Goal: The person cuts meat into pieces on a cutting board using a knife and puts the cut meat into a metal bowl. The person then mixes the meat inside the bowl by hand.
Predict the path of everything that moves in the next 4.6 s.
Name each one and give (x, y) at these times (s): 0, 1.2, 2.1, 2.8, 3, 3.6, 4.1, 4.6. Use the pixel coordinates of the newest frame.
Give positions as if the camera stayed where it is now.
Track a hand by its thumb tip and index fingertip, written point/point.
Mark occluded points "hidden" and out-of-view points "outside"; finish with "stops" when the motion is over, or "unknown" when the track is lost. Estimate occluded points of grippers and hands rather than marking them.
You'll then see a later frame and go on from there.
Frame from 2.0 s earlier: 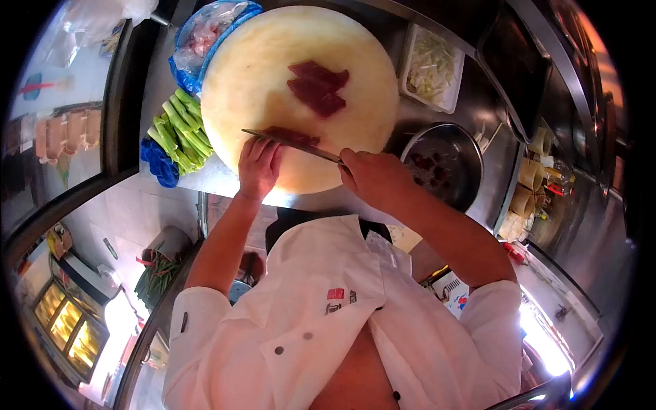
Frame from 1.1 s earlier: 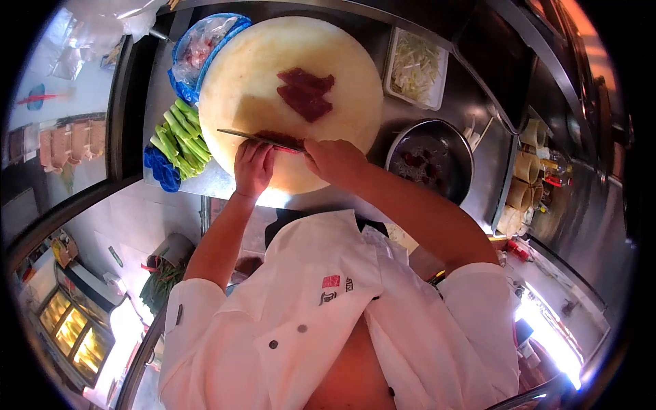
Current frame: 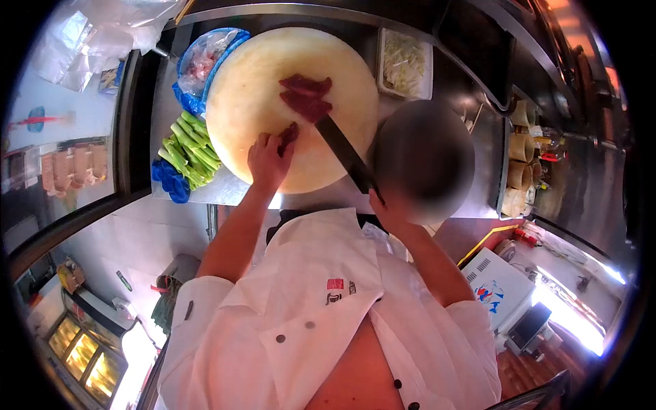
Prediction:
cleaver knife: (343, 151) (315, 146) (286, 122) (301, 151) (291, 145) (291, 157) (267, 132) (290, 163)
left hand: (293, 146)/(283, 143) (295, 152)/(296, 140) (295, 154)/(298, 142) (293, 156)/(296, 147) (292, 158)/(297, 143) (288, 165)/(289, 155) (289, 164)/(291, 157) (285, 172)/(288, 162)
right hand: (372, 192)/(379, 191) (340, 185)/(347, 183) (318, 153)/(324, 151) (330, 187)/(339, 186) (318, 181)/(326, 179) (323, 192)/(331, 192) (303, 167)/(310, 165) (320, 198)/(329, 198)

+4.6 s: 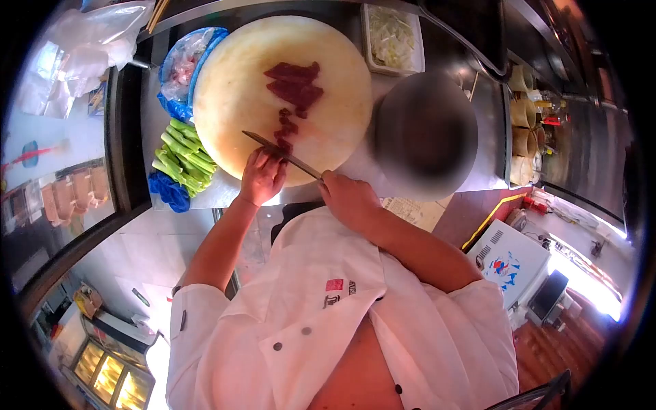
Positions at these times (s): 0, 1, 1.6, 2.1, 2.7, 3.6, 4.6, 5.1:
cleaver knife: (285, 155) (295, 125) (300, 136) (269, 162) (242, 134) (401, 156) (493, 185) (478, 162)
narrow piece of red meat: (285, 136) (283, 139) (276, 141) (283, 134) (284, 131) (304, 119) (380, 114) (380, 114)
left hand: (282, 165)/(283, 154) (273, 149)/(270, 141) (278, 161)/(264, 149) (269, 167)/(268, 161) (264, 164)/(261, 162) (311, 130)/(299, 102) (386, 129)/(376, 122) (361, 156)/(356, 155)
right hand: (321, 187)/(331, 186) (325, 163)/(335, 160) (331, 178)/(339, 172) (309, 189)/(318, 184) (282, 164)/(291, 156) (407, 190)/(410, 192) (485, 218)/(481, 222) (476, 200)/(474, 205)

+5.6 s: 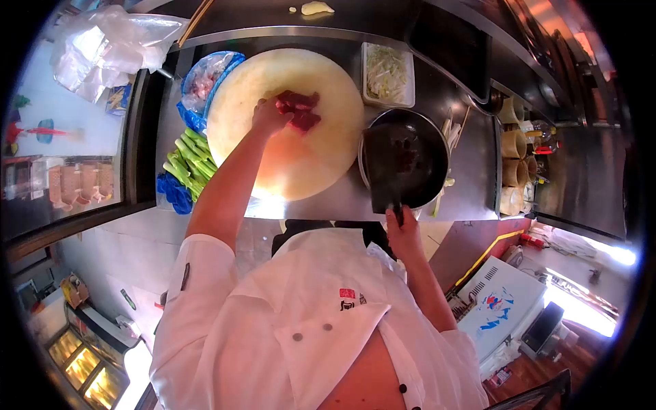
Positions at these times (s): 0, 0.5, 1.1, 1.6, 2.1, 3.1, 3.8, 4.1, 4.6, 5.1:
cleaver knife: (381, 172) (350, 167) (306, 158) (278, 162) (251, 144) (273, 166) (249, 150) (296, 176) (311, 150) (304, 170)
wide slab of red meat: (299, 118) (274, 153) (271, 159) (270, 159) (264, 154) (263, 161) (262, 162) (259, 164) (262, 162) (256, 160)
strip of red meat: hidden hidden hidden hidden hidden hidden hidden (288, 165) (302, 152) (302, 152)
left hand: (289, 114)/(278, 101) (271, 154)/(272, 142) (268, 171)/(265, 162) (269, 169)/(267, 158) (271, 170)/(268, 159) (267, 172)/(264, 162) (268, 173)/(264, 161) (266, 175)/(260, 162) (264, 170)/(261, 163) (261, 159)/(255, 161)
right hand: (388, 213)/(392, 215) (365, 204)/(372, 205) (332, 191)/(340, 186) (308, 187)/(318, 184) (285, 169)/(293, 166) (305, 190)/(314, 189) (284, 178)/(291, 172) (324, 201)/(333, 196) (337, 186)/(344, 179) (329, 199)/(336, 196)

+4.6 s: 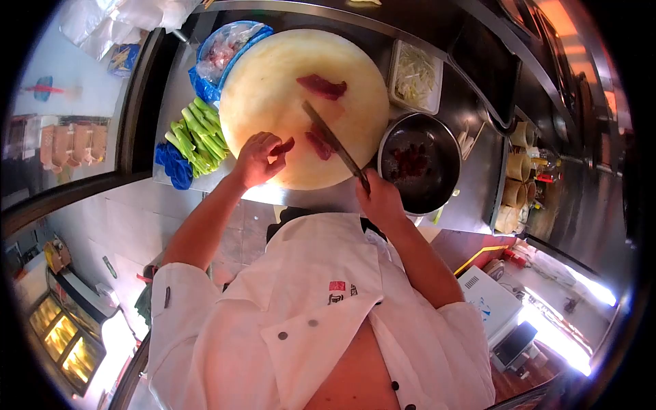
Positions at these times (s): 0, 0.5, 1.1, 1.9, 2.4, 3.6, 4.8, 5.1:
cleaver knife: (334, 142) (322, 161) (310, 140) (276, 122) (292, 148) (291, 152) (262, 134) (282, 161)
left hand: (280, 155)/(279, 148) (278, 143)/(270, 143) (283, 147)/(283, 137) (286, 147)/(289, 135) (282, 153)/(285, 141) (285, 159)/(287, 151) (287, 164)/(288, 158) (283, 170)/(284, 164)
right hand: (356, 184)/(364, 178) (345, 196)/(351, 193) (334, 179)/(343, 177) (304, 161)/(313, 158) (323, 182)/(331, 181) (326, 184)/(332, 182) (297, 163)/(303, 159) (318, 189)/(325, 184)

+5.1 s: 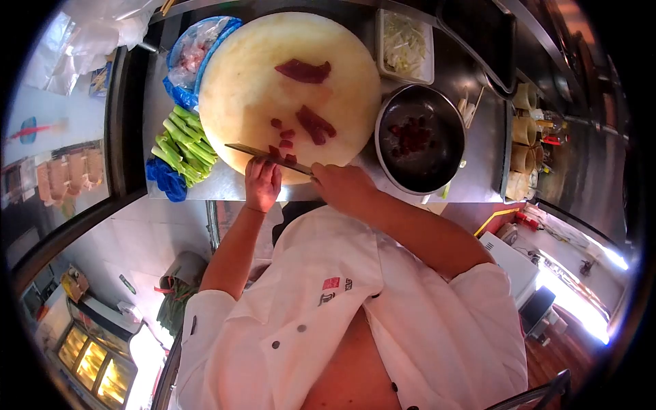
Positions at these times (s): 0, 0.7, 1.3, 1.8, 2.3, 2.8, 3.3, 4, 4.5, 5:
cleaver knife: (272, 159) (283, 128) (391, 143) (460, 137) (467, 145) (473, 153) (466, 147) (376, 151) (327, 136) (313, 133)
strip of red meat: (311, 128) (311, 128) (311, 128) (311, 128) (311, 128) (311, 128) (311, 128) (308, 134) (266, 145) (279, 141)
left hand: (276, 166)/(275, 160) (277, 149)/(269, 141) (300, 150)/(300, 146) (397, 137)/(395, 134) (367, 144)/(363, 136) (365, 151)/(367, 142) (366, 136)/(368, 125) (292, 134)/(296, 121) (275, 147)/(270, 143) (275, 155)/(274, 143)
right hand: (315, 184)/(321, 177) (328, 162)/(333, 156) (415, 189)/(423, 180) (465, 181)/(465, 180) (470, 184)/(466, 185) (470, 189)/(467, 195) (462, 187)/(461, 196) (391, 198)/(397, 200) (353, 174)/(358, 169) (347, 169)/(351, 158)

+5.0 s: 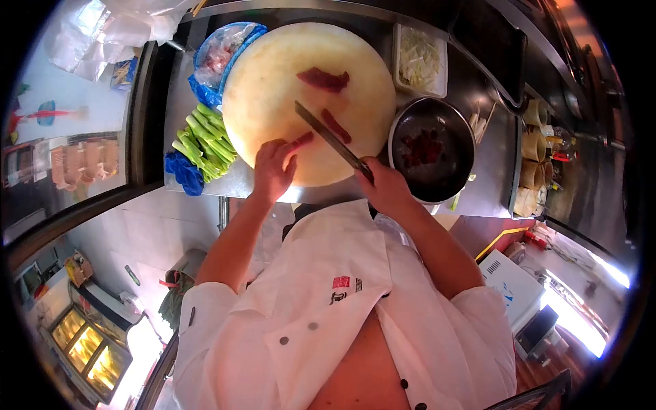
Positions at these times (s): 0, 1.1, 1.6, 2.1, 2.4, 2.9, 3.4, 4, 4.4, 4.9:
cleaver knife: (330, 137) (350, 159) (322, 153) (342, 162) (340, 157) (304, 152) (347, 163) (294, 155) (343, 168) (299, 165)
strip of red meat: (297, 143) (300, 142) (299, 143) (298, 146) (293, 147) (294, 146) (285, 152) stops
left hand: (293, 156)/(293, 145) (303, 148)/(306, 142) (298, 152)/(301, 145) (298, 152)/(300, 146) (292, 156)/(294, 148) (292, 156)/(299, 147) (280, 160)/(279, 154) (284, 161)/(291, 151) (273, 166)/(272, 159) (279, 166)/(281, 156)
right hand: (360, 173)/(364, 163) (386, 187)/(391, 182) (359, 180)/(368, 176) (377, 188)/(383, 184) (377, 186)/(382, 183) (342, 177)/(348, 172) (382, 195)/(389, 192) (334, 180)/(341, 175) (377, 197)/(384, 193) (338, 190)/(346, 185)

